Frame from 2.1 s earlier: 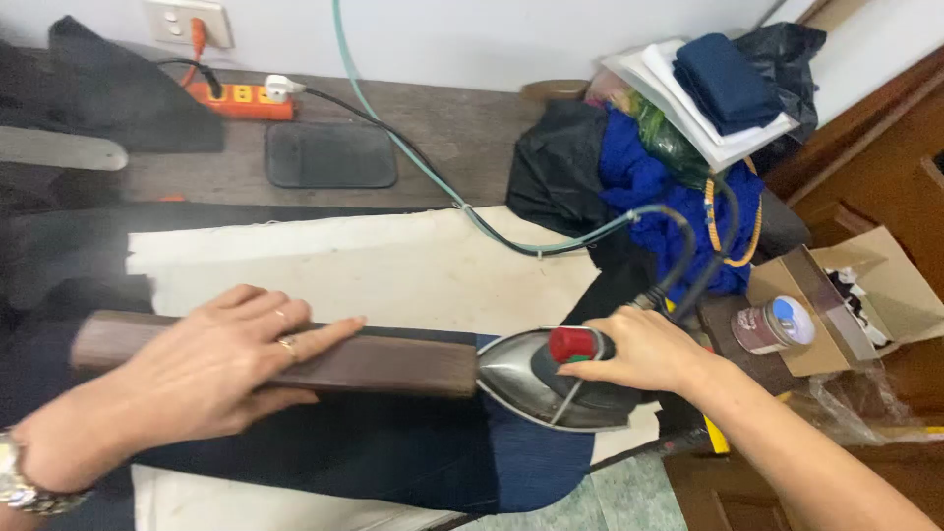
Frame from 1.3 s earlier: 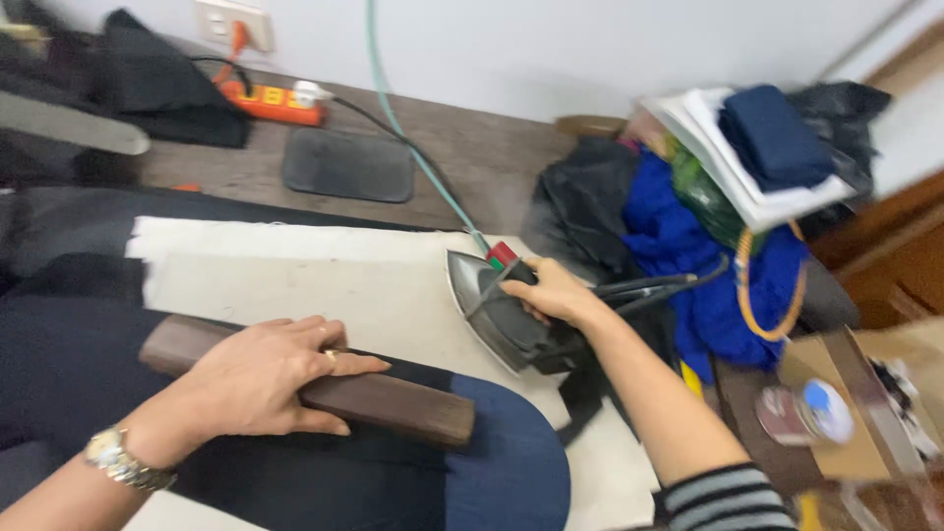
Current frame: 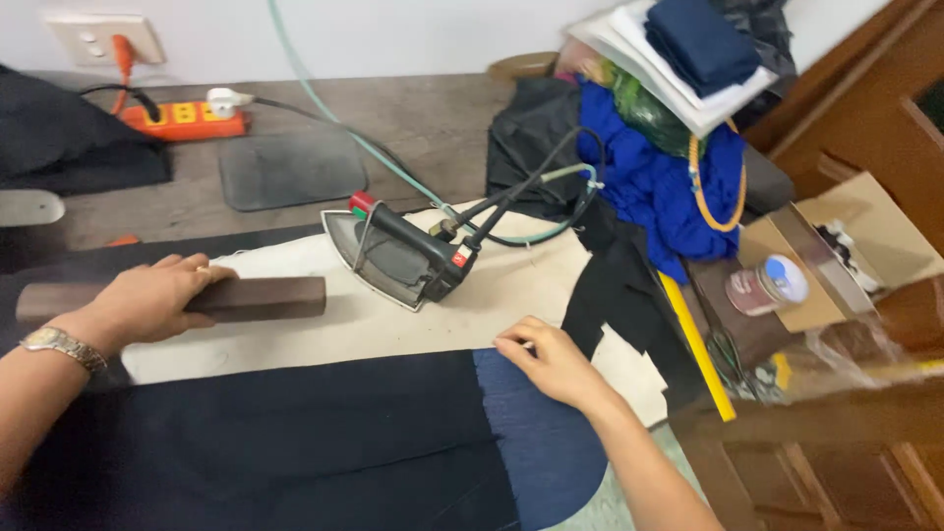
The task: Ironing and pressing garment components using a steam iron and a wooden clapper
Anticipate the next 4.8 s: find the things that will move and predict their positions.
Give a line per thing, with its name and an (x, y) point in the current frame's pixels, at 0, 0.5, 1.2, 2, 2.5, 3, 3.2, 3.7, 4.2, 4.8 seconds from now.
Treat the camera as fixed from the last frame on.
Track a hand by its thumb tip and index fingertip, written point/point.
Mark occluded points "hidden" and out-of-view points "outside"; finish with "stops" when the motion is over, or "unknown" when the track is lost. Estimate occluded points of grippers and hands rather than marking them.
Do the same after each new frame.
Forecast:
steam iron with red button: (398, 254) (398, 254) (398, 254) (387, 257) (400, 256) (439, 260) (504, 311) (502, 423) (462, 417) (400, 412)
brown wooden clapper: (174, 301) (191, 311) stops
dark navy fabric panel with chalk marks: (265, 450) (238, 449) (196, 442) (193, 467) (181, 464) stops
left hand: (209, 325)/(230, 277) (175, 350)/(163, 355) outside (188, 445)/(162, 401) (392, 422)/(375, 393) (388, 419)/(375, 393) (380, 424)/(373, 388) (381, 446)/(380, 377) (283, 446)/(266, 399) (241, 491)/(134, 409)
right hand: (497, 343)/(494, 348) (456, 345)/(456, 353) (383, 330)/(389, 336) (421, 260)/(416, 236) (361, 221)/(377, 240) (417, 231)/(461, 245) (499, 279)/(514, 291) (499, 425)/(520, 409) (434, 418)/(467, 400) (362, 414)/(405, 392)

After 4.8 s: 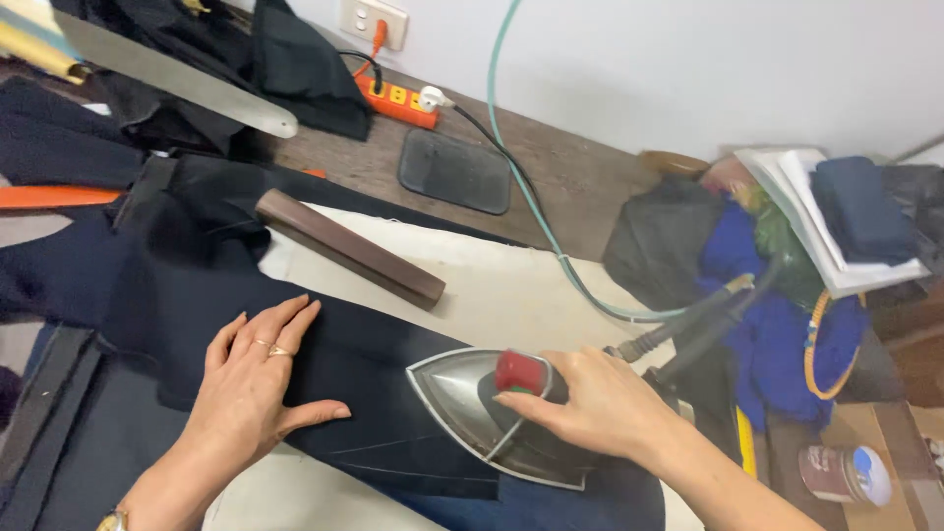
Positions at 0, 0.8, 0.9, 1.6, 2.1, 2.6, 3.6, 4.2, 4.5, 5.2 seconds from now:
steam iron with red button: (509, 413) (487, 405) (465, 400) (401, 375) (323, 334) (370, 342) (645, 442) (589, 309) (516, 231) (491, 220)
brown wooden clapper: (351, 249) (351, 249) (351, 249) (351, 249) (351, 249) (344, 245) (368, 344) (389, 358) (398, 370) (383, 322)
left hand: (347, 413)/(312, 306) (343, 417)/(264, 300) (343, 418)/(264, 300) (292, 429)/(188, 311) (158, 206)/(164, 184) (326, 261)/(350, 232) (346, 384)/(380, 315) (409, 399)/(410, 339) (418, 406)/(410, 348) (383, 359)/(399, 308)
right hand: (502, 398)/(532, 398) (479, 389)/(511, 389) (455, 378)/(506, 385) (383, 351)/(427, 355) (267, 311)/(359, 313) (322, 312)/(400, 332) (640, 394)/(680, 422) (577, 269)/(599, 292) (497, 197)/(521, 219) (565, 283)/(564, 275)

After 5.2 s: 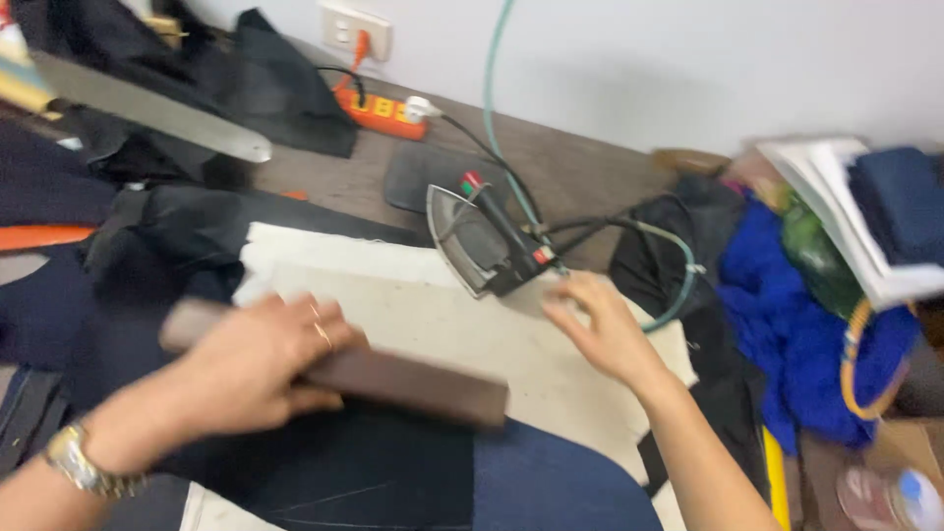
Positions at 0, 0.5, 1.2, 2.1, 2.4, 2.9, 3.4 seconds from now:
brown wooden clapper: (336, 364) (334, 252) (333, 269) stops
dark navy fabric panel with chalk marks: (280, 442) (280, 442) (244, 392) outside outside outside outside
left hand: (340, 404)/(356, 347) (335, 275)/(352, 243) (217, 480)/(150, 433) unknown
right hand: (545, 310)/(546, 299) outside/(475, 518) (367, 491)/(358, 499) (287, 169)/(286, 157) (67, 147)/(81, 146) outside unknown

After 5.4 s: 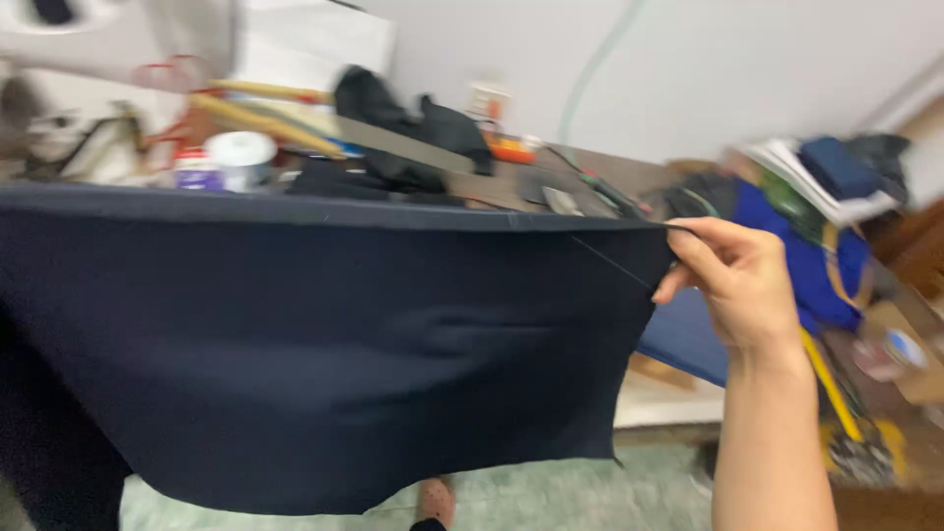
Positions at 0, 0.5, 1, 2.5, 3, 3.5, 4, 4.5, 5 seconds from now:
steam iron with red button: (578, 199) (578, 199) (578, 199) (578, 199) (602, 207) (706, 221) (704, 312) (625, 277) (571, 238)
dark navy fabric panel with chalk marks: (339, 347) (558, 151) (489, 303) (555, 297) (548, 293) (518, 317) (467, 319) stops
right hand: (673, 235)/(665, 233) (827, 206)/(818, 208) (697, 348)/(684, 347) (635, 220)/(640, 200) (589, 180)/(604, 194) (716, 208)/(742, 217) (704, 325)/(735, 310) (622, 280)/(654, 266) (562, 218)/(587, 234)

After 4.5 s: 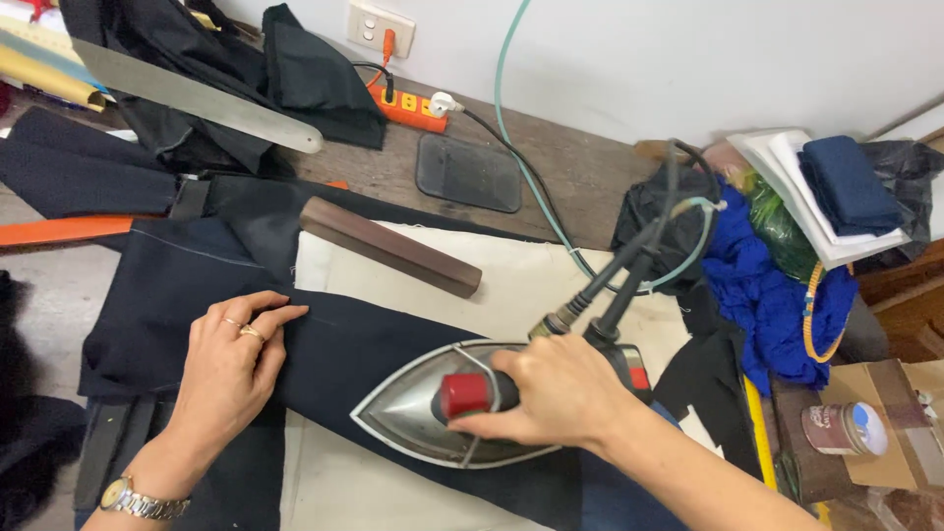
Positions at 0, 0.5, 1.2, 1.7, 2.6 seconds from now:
steam iron with red button: (472, 404) (380, 341) (602, 431) (730, 484) (714, 386)
brown wooden clapper: (391, 248) (391, 248) (369, 205) (405, 331) (466, 409)
left hand: (278, 332)/(302, 308) (323, 206)/(337, 182) (358, 241)/(368, 189) (413, 368)/(439, 314) (482, 449)/(509, 387)
right hand: (455, 424)/(521, 393) (325, 338)/(408, 336) (590, 392)/(635, 426) (723, 419)/(777, 474) (693, 326)/(749, 360)

